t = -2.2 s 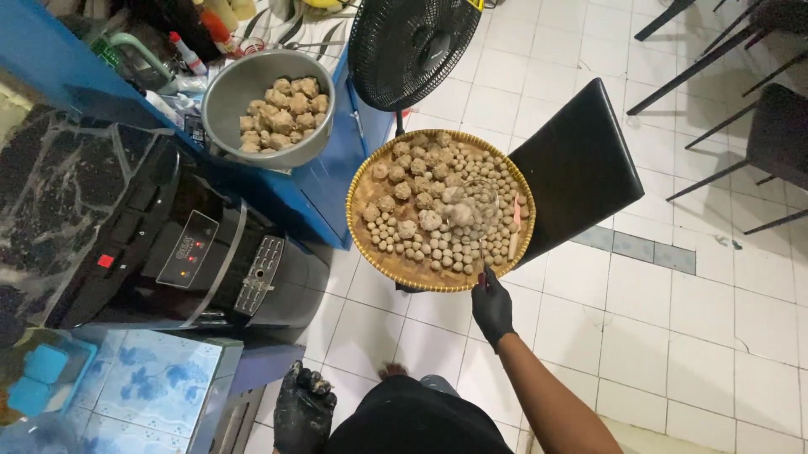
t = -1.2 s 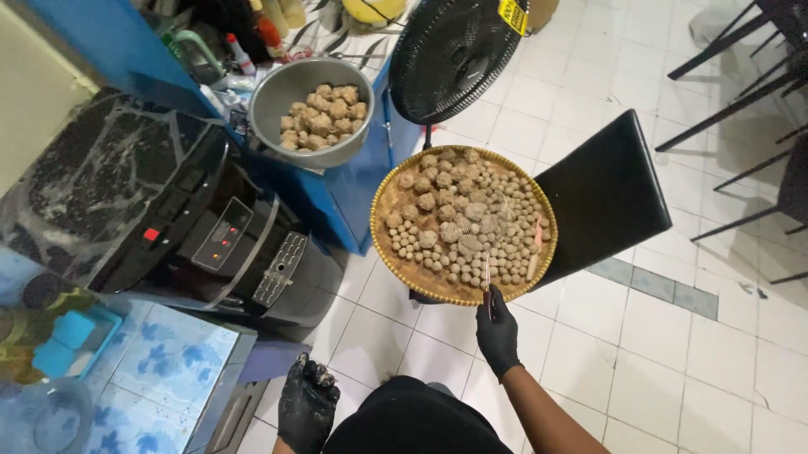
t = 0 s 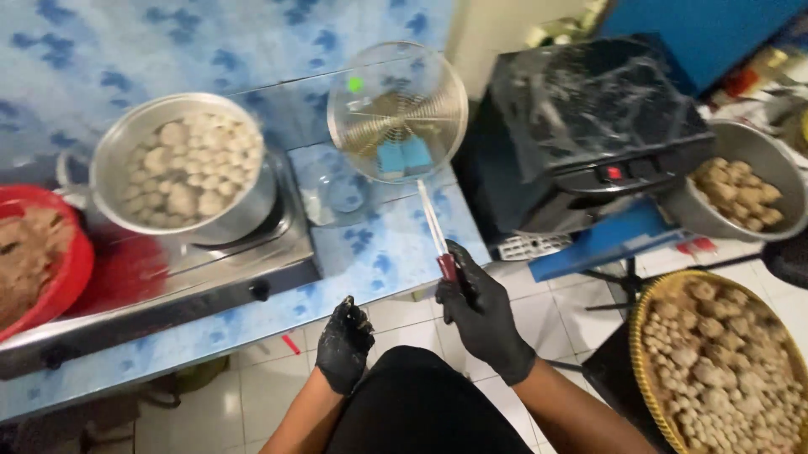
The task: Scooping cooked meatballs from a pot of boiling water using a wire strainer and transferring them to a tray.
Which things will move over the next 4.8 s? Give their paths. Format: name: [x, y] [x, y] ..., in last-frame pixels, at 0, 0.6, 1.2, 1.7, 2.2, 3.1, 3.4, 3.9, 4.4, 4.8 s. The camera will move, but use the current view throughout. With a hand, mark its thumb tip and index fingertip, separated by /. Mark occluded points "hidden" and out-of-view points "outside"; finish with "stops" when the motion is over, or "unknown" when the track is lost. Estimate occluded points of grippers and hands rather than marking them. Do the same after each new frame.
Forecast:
wire strainer with red handle: [399, 116] [195, 120] [186, 123] [160, 144] [130, 145] [153, 150] [141, 165] [125, 167] stops
left hand: [350, 304]/[349, 309] [270, 309]/[272, 318] [249, 319]/[253, 330] [259, 313]/[260, 326] [254, 317]/[257, 332] [245, 320]/[248, 344] [249, 319]/[251, 341] [250, 320]/[249, 345] [250, 317]/[252, 340] [251, 316]/[253, 339]
right hand: [445, 287]/[446, 246] [292, 211]/[270, 175] [263, 199]/[263, 166] [250, 212]/[252, 181] [232, 220]/[226, 188] [239, 218]/[233, 189] [237, 228]/[230, 199] [233, 234]/[222, 204] [244, 248]/[239, 215] [254, 245]/[236, 214]

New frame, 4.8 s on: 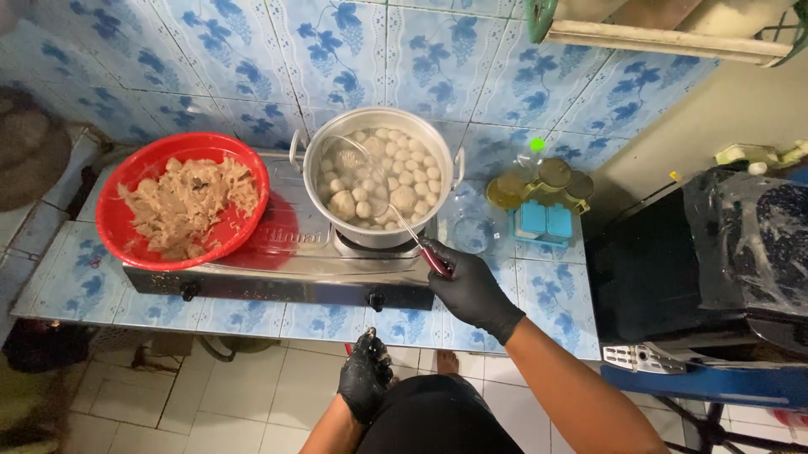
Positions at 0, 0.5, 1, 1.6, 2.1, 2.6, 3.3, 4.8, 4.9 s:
wire strainer with red handle: [356, 173] [366, 160] [392, 171] [397, 165] [413, 165] [410, 166] [407, 147] [447, 218] [460, 233]
large lumpy meatball: hidden hidden hidden hidden [380, 190] [380, 190] [390, 160] [427, 225] [440, 241]
left hand: [372, 328]/[370, 352] [366, 327]/[364, 354] [367, 321]/[367, 348] [366, 315]/[368, 339] [360, 313]/[360, 332] [360, 311]/[364, 323] [365, 308]/[368, 320] [383, 340]/[377, 356] [388, 351]/[380, 370]
right hand: [434, 277]/[421, 240] [449, 256]/[440, 223] [476, 245]/[460, 217] [488, 239]/[473, 210] [511, 218]/[492, 195] [508, 205]/[491, 192] [498, 201]/[484, 188] [519, 348]/[502, 316] [528, 373]/[513, 337]

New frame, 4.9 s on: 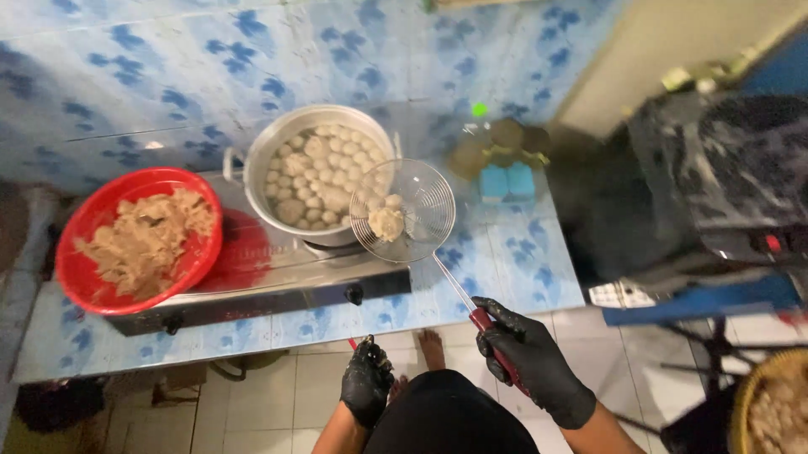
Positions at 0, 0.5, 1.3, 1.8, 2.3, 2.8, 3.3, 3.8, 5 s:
wire strainer with red handle: [404, 212] [568, 269] outside outside outside outside [615, 212] [348, 155] [306, 147]
large lumpy meatball: [386, 223] [544, 270] outside outside outside hidden hidden hidden hidden
left hand: [372, 337]/[367, 357] [452, 346]/[447, 364] [640, 421]/[634, 435] [645, 428]/[641, 444] [631, 421]/[628, 437] [582, 397]/[579, 412] [455, 345]/[456, 361] [358, 357]/[358, 368] [316, 336]/[320, 351]
right hand: [489, 331]/[473, 300] [611, 440]/[602, 397] outside outside outside outside [635, 402]/[620, 375] [444, 276]/[442, 239] [378, 190]/[372, 194]

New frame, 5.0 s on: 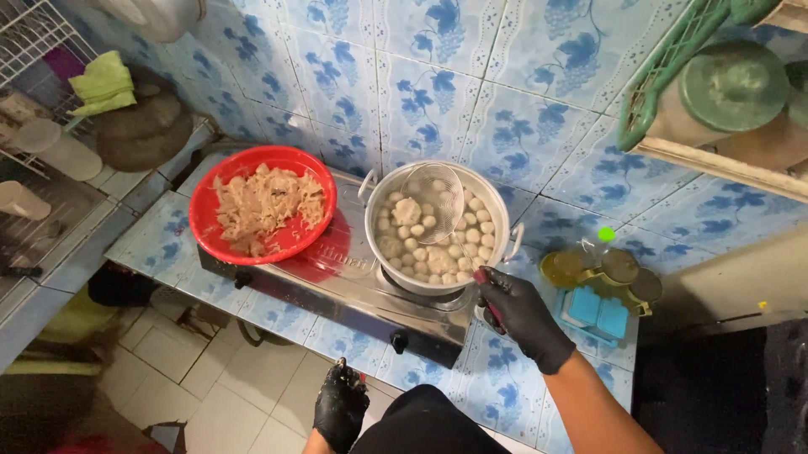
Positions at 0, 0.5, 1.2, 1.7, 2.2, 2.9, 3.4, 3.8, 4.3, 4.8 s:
wire strainer with red handle: [432, 204] [441, 219] [433, 230] [422, 238] [420, 241] [415, 249] [414, 248] [423, 240] [435, 239] [453, 230]
large lumpy meatball: [407, 211] [416, 215] [411, 239] [406, 251] [407, 253] [406, 256] [406, 258] [406, 256] [417, 236] [451, 222]
left hand: [344, 359]/[341, 376] [343, 367]/[341, 380] [351, 368]/[348, 385] [353, 369]/[350, 391] [351, 374]/[349, 395] [350, 374]/[349, 395] [352, 372]/[353, 391] [354, 372]/[352, 395] [350, 374]/[348, 396] [351, 368]/[348, 383]
right hand: [477, 274]/[465, 271] [501, 304]/[490, 289] [503, 321]/[494, 296] [495, 348]/[489, 314] [490, 354]/[486, 317] [491, 351]/[487, 316] [495, 348]/[487, 315] [496, 338]/[489, 306] [499, 329]/[487, 308] [508, 341]/[494, 320]

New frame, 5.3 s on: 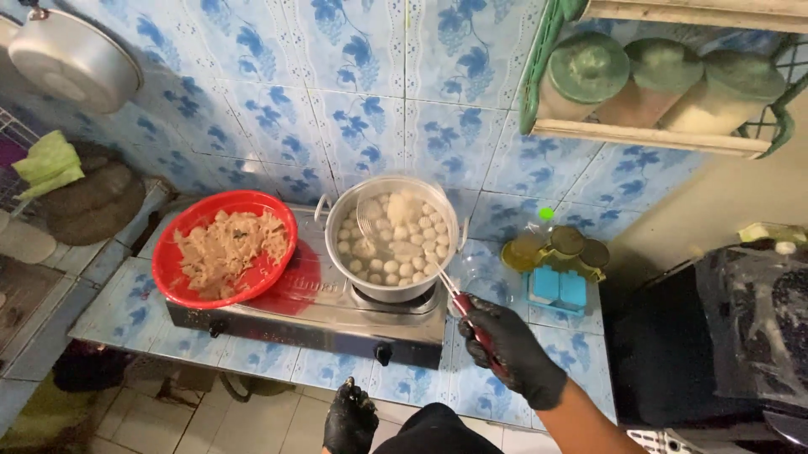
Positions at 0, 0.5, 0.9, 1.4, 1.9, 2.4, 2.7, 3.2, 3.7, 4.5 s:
wire strainer with red handle: [401, 222] [406, 220] [400, 227] [408, 236] [400, 238] [462, 286] [606, 351] outside outside outside
large lumpy meatball: [403, 207] [408, 183] [399, 207] [413, 226] [401, 230] [459, 274] [603, 336] outside outside outside
left hand: [350, 379]/[347, 390] [352, 379]/[349, 393] [349, 383]/[345, 394] [344, 388]/[343, 399] [342, 397]/[345, 409] [371, 419]/[369, 432] [432, 422]/[424, 435] outside outside outside
right hand: [470, 311]/[456, 293] [461, 301]/[454, 280] [457, 311]/[449, 292] [459, 315]/[452, 295] [451, 336]/[440, 317] [516, 430]/[500, 396] outside outside outside outside

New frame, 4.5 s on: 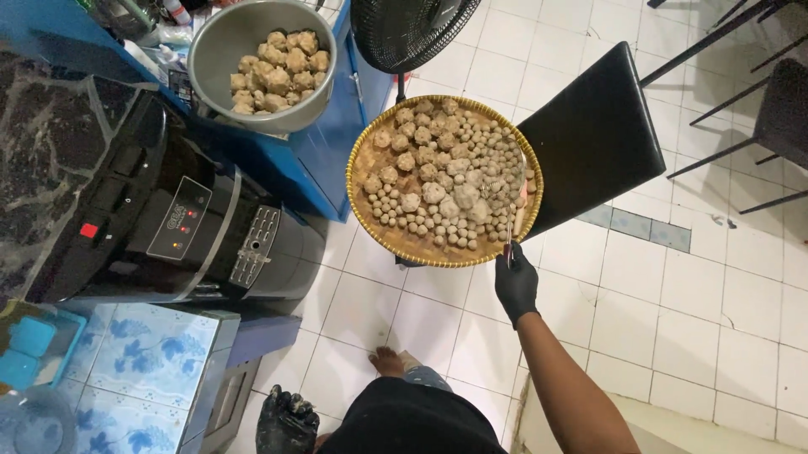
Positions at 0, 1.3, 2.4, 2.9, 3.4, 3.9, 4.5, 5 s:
wire strainer with red handle: [501, 184] outside outside outside outside outside outside outside
left hand: [277, 387]/[284, 403] outside outside outside outside outside outside outside
right hand: [504, 250]/[501, 244] [202, 393]/[187, 386] outside outside outside outside outside outside

